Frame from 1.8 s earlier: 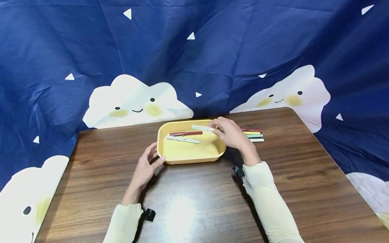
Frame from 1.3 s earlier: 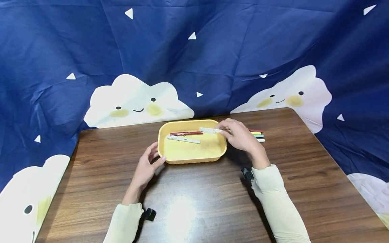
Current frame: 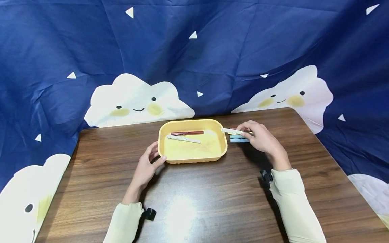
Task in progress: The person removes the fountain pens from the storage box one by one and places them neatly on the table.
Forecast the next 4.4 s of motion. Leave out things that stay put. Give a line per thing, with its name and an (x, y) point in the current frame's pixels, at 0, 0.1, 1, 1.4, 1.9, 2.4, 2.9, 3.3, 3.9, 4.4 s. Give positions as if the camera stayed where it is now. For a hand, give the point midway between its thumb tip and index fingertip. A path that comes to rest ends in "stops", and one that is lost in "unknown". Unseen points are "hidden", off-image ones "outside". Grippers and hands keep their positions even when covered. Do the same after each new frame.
pale green fountain pen: (237, 132) (239, 133) (244, 139) (243, 141) (243, 142) (244, 143) (244, 143) (246, 144) stops
right hand: (244, 133) (245, 134) (251, 139) (250, 141) (250, 142) (250, 143) (250, 143) (250, 141) (245, 133) (234, 128)

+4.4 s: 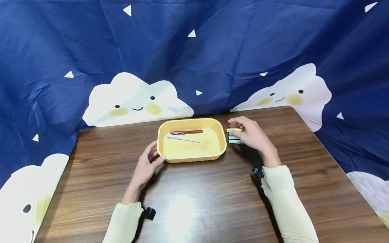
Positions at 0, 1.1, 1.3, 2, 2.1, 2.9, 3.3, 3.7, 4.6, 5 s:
right hand: (233, 127) (218, 125) (215, 126) (208, 125) (206, 126) (194, 131) (189, 134) (186, 137) (187, 140) (189, 140)

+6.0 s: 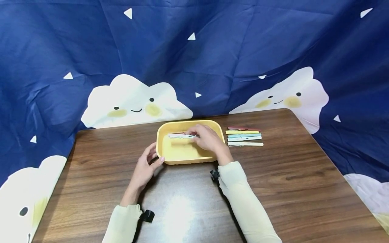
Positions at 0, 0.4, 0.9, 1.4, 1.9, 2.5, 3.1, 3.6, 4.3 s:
white fountain pen: (184, 136) (192, 133) (195, 134) (200, 133) (205, 132) (212, 132) (220, 133) (225, 135) (236, 138)
right hand: (194, 137) (202, 134) (205, 134) (210, 133) (215, 133) (222, 133) (229, 135) (235, 136) (245, 139)

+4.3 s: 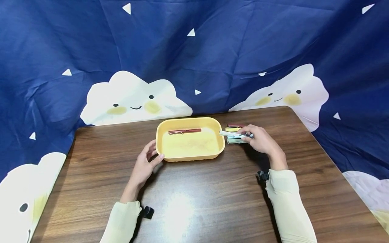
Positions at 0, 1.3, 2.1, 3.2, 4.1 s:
white fountain pen: (235, 136) (242, 142) stops
right hand: (245, 136) (251, 144) (252, 141) (242, 129) (221, 126)

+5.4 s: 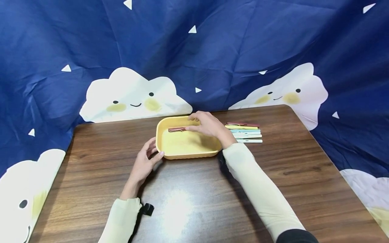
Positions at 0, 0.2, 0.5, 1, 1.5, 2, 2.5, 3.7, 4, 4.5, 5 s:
dark red fountain pen: (182, 129) (182, 129) (182, 129) (182, 129) (181, 130) (182, 131) (182, 131) (183, 127) (184, 126) (186, 124) (190, 123)
right hand: (191, 124) (188, 124) (184, 125) (183, 131) (184, 134) (185, 134) (186, 135) (186, 130) (187, 129) (188, 127) (192, 125)

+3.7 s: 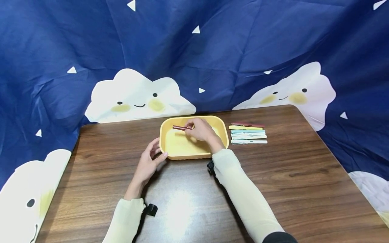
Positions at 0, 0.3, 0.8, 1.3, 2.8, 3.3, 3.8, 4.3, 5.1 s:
dark red fountain pen: (187, 128) (187, 128) (189, 126) (192, 125) (209, 126) (220, 130) (235, 131) (243, 134) (246, 142)
right hand: (190, 130) (190, 130) (192, 128) (195, 125) (212, 127) (224, 130) (238, 132) (245, 135) (247, 142)

